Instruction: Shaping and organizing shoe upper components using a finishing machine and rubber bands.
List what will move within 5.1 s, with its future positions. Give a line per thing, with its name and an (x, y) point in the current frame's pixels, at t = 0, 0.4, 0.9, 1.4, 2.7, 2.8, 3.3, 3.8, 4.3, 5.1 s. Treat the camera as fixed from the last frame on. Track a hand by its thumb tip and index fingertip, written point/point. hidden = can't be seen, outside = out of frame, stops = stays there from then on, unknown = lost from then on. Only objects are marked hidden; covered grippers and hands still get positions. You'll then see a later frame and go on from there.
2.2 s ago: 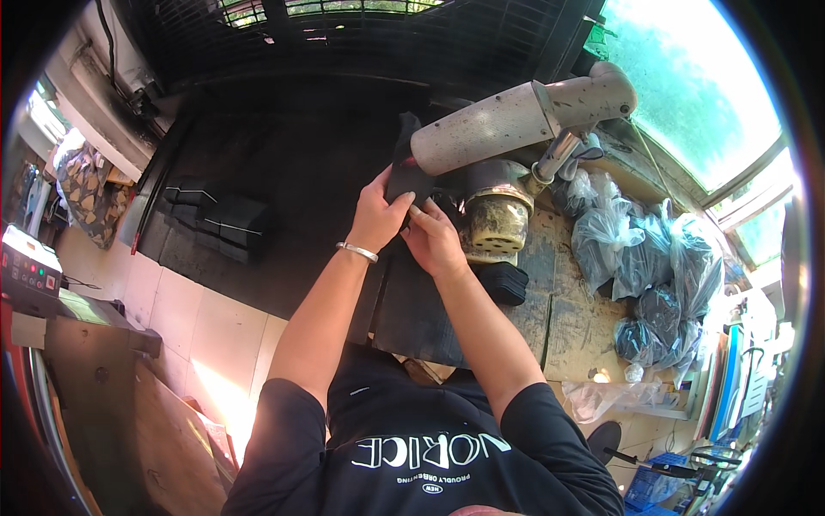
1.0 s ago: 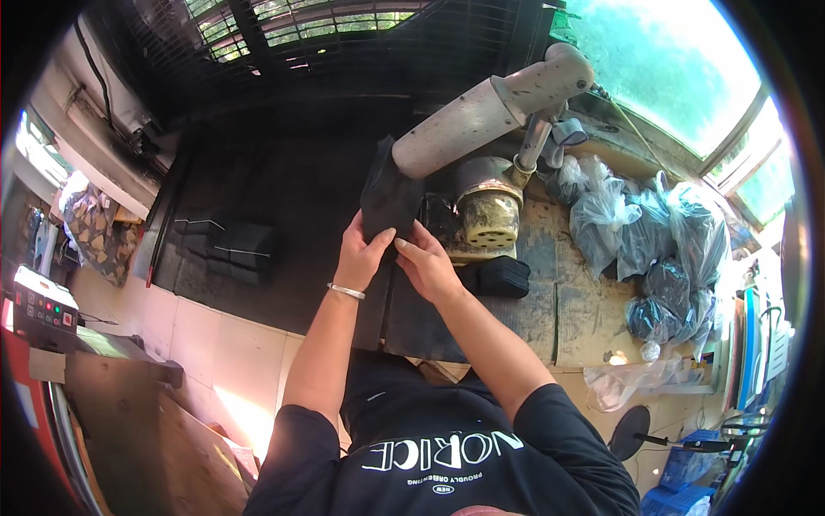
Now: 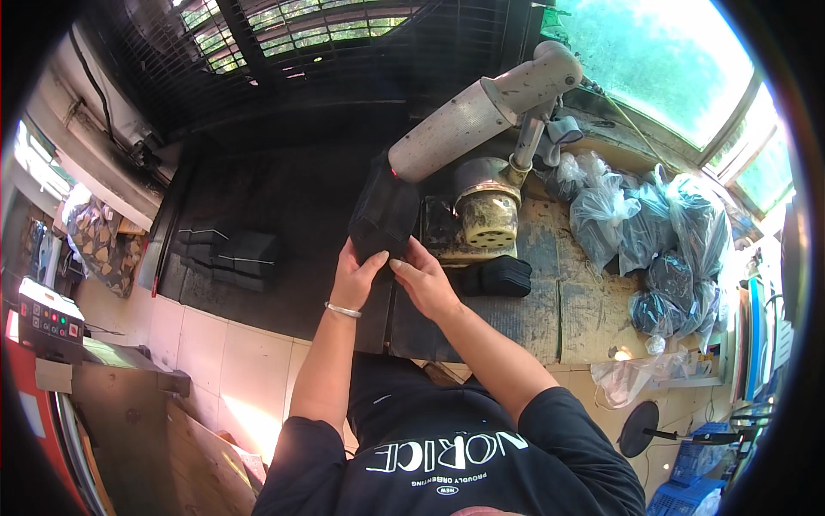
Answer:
stack of black fabric shoe upper pieces: (384, 213) (380, 215) (379, 214) (386, 184) (387, 184) (386, 185) (373, 176) (383, 193) (379, 190) (376, 190)
left hand: (385, 253)/(379, 228) (386, 256)/(381, 229) (383, 252)/(380, 226) (396, 213)/(399, 190) (394, 210)/(400, 189) (395, 211)/(400, 190) (381, 211)/(385, 186) (389, 222)/(396, 202) (386, 224)/(393, 202) (375, 218)/(377, 193)
right hand: (393, 262)/(392, 232) (395, 264)/(400, 231) (402, 260)/(404, 227) (408, 214)/(415, 194) (409, 214)/(420, 192) (410, 215)/(422, 194) (394, 213)/(406, 190) (402, 224)/(413, 201) (401, 226)/(416, 203) (394, 235)/(408, 209)

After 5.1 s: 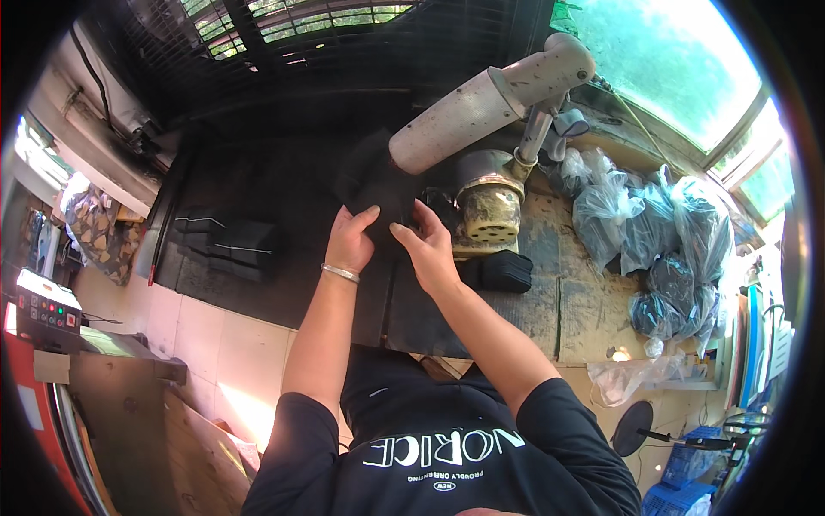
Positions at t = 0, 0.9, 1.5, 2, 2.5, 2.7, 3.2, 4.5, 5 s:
stack of black fabric shoe upper pieces: (376, 181) (385, 199) (373, 195) (370, 169) (395, 201) (399, 225) (395, 259) (411, 289) (402, 282)
left hand: (375, 209)/(378, 184) (369, 226)/(371, 198) (360, 225)/(366, 198) (365, 193)/(364, 169) (392, 223)/(394, 199) (390, 257)/(394, 235) (376, 285)/(378, 250) (408, 312)/(396, 268) (406, 306)/(391, 275)
right hand: (394, 227)/(409, 200) (391, 243)/(407, 215) (383, 242)/(403, 213) (384, 211)/(397, 187) (411, 241)/(427, 212) (424, 266)/(432, 233) (428, 287)/(434, 253) (432, 308)/(424, 267) (420, 301)/(411, 261)

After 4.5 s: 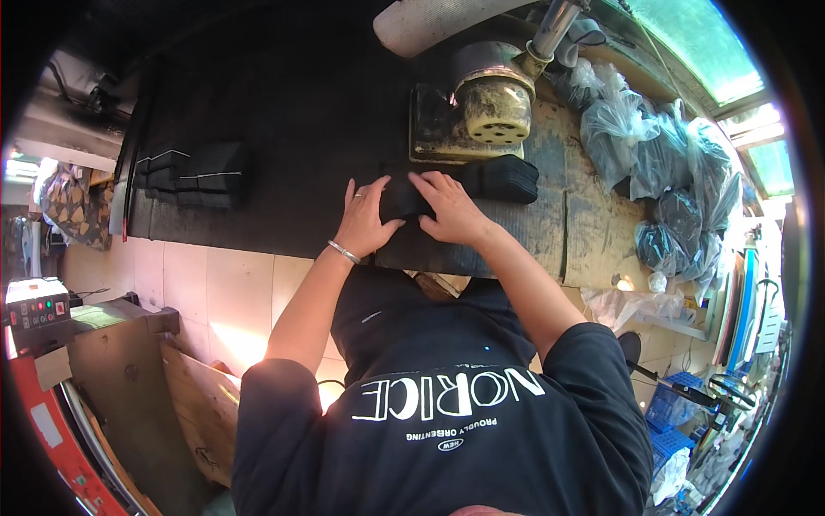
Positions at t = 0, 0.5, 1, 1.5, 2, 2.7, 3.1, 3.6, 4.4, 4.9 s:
stack of black fabric shoe upper pieces: (402, 197) (391, 190) (396, 198) (405, 180) (376, 130) (369, 50) (362, 54) (357, 66) (356, 76) (371, 62)
left hand: (399, 224)/(385, 175) (397, 217)/(378, 184) (392, 214)/(376, 190) (396, 210)/(380, 180) (375, 160)/(356, 134) (387, 80)/(359, 56) (380, 85)/(347, 64) (368, 99)/(336, 78) (365, 112)/(337, 90) (387, 92)/(357, 69)
right hand: (426, 218)/(416, 173) (412, 212)/(402, 166) (415, 228)/(426, 176) (428, 183)/(413, 161) (420, 198)/(420, 169) (425, 228)/(420, 212) stops

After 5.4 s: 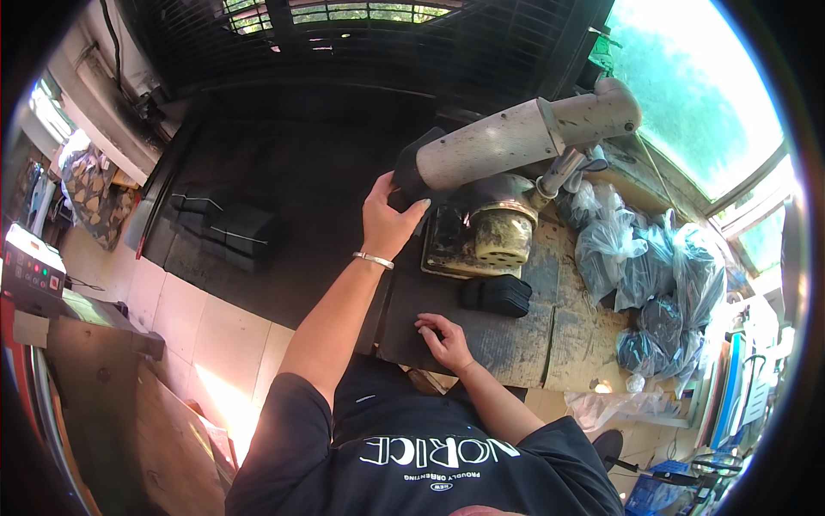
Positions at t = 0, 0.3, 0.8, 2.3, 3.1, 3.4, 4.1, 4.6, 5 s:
stack of black fabric shoe upper pieces: (412, 172) (410, 180) (401, 194) (420, 198) (413, 209) (425, 200) (424, 204) (411, 215) (425, 204)
left hand: (426, 202)/(407, 177) (420, 211)/(400, 186) (402, 227)/(382, 200) (422, 224)/(400, 197) (409, 237)/(386, 207) (423, 223)/(400, 196) (421, 230)/(397, 203) (406, 245)/(383, 215) (421, 226)/(400, 196)

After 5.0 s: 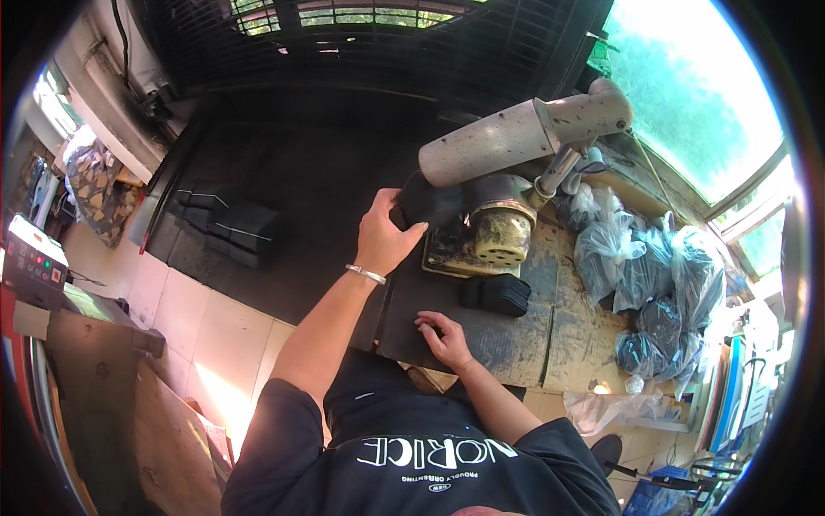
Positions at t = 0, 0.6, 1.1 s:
stack of black fabric shoe upper pieces: (427, 203) (426, 204) (402, 212)
left hand: (423, 225)/(402, 195) (418, 231)/(399, 202) (386, 236)/(371, 199)

